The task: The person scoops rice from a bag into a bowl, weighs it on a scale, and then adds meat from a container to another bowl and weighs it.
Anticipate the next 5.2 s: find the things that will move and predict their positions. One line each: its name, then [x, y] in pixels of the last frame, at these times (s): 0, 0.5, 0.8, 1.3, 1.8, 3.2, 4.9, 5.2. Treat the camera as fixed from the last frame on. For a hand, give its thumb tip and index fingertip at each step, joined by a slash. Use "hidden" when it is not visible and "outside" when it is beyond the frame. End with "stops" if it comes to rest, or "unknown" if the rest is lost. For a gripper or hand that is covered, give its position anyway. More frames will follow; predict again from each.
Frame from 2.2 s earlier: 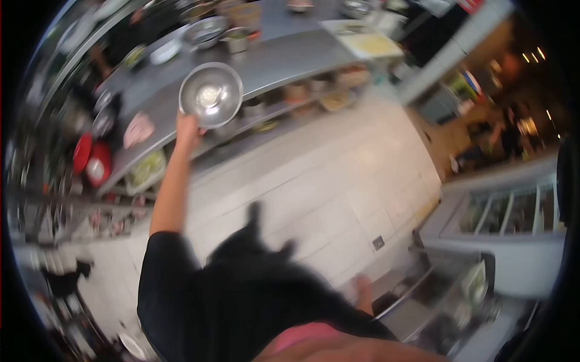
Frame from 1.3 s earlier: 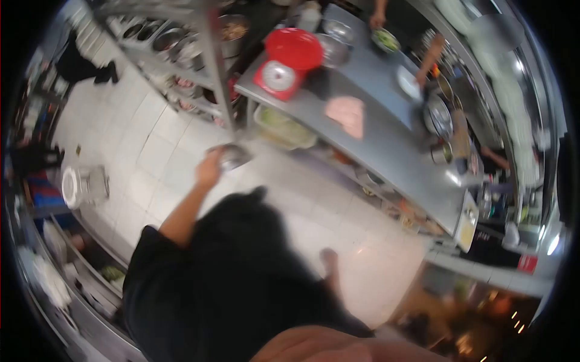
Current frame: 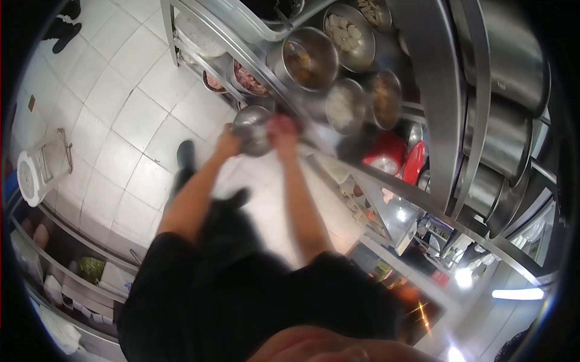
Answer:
small steel bowl: [254, 130] [285, 183] [405, 201] [422, 169] [423, 173] hidden [425, 183] [425, 183]
handful of red meat slices: [282, 125] [280, 189] [397, 203] [415, 173] [417, 176] hidden [416, 176] [416, 176]
small handful of red meat: hidden hidden hidden hidden hidden hidden [280, 123] [345, 203]
left hand: [235, 139]/[233, 125] [266, 200]/[265, 177] [396, 208]/[395, 192] [416, 173]/[412, 159] [424, 174]/[412, 159] [86, 210]/[86, 215] [96, 192]/[93, 193] [147, 169]/[146, 166]
right hand: [273, 121]/[272, 118] [294, 194]/[292, 188] [428, 254]/[428, 251] [396, 260]/[396, 260] [388, 255]/[392, 252] [271, 101]/[277, 95] [279, 125]/[277, 120] [342, 208]/[344, 203]

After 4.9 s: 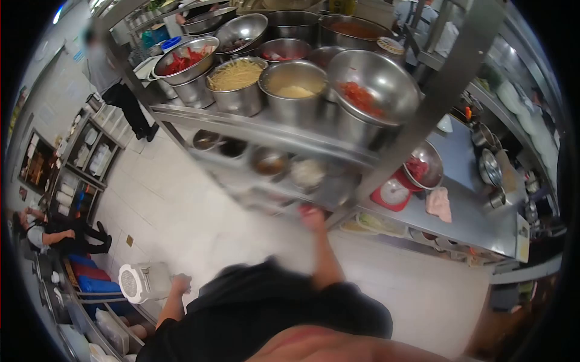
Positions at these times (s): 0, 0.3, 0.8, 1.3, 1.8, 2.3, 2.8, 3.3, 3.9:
small steel bowl: [420, 165] [420, 165] [420, 165] [420, 165] [424, 162] [293, 239] [181, 222] [188, 209] [291, 245]
handful of red meat slices: [416, 168] [416, 168] [416, 168] [416, 168] [420, 168] [294, 245] [186, 229] [195, 218] [298, 235]
small handful of red meat: [305, 210] [350, 230] hidden hidden hidden hidden hidden hidden hidden
left hand: [190, 281]/[188, 282] [227, 267]/[226, 266] [291, 264]/[291, 261] [317, 251]/[317, 250] [410, 168]/[403, 165] [282, 249]/[278, 235] [179, 235]/[177, 232] [189, 221]/[192, 209] [283, 247]/[289, 230]
right hand: [304, 211]/[302, 209] [350, 236]/[348, 231] [423, 158]/[416, 147] [438, 143]/[433, 135] [475, 171]/[473, 164] [287, 228]/[287, 228] [226, 190]/[228, 190] [225, 184]/[227, 184] [290, 251]/[292, 240]

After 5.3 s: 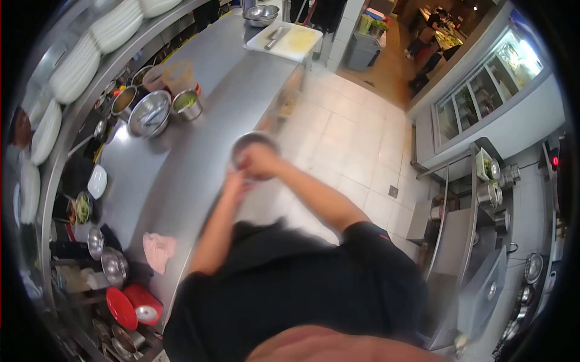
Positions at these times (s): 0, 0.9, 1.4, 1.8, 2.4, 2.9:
small steel bowl: [255, 154] [248, 27] [235, 13] [240, 1] hidden hidden
left hand: [245, 177]/[237, 159] [347, 124]/[346, 124] [228, 22]/[221, 14] [246, 23]/[245, 24] [373, 62]/[372, 64] [443, 122]/[440, 122]
right hand: [248, 172]/[245, 167] [389, 239]/[389, 241] [369, 141]/[369, 143] [358, 99]/[357, 101] [406, 94]/[404, 96] [494, 221]/[492, 220]

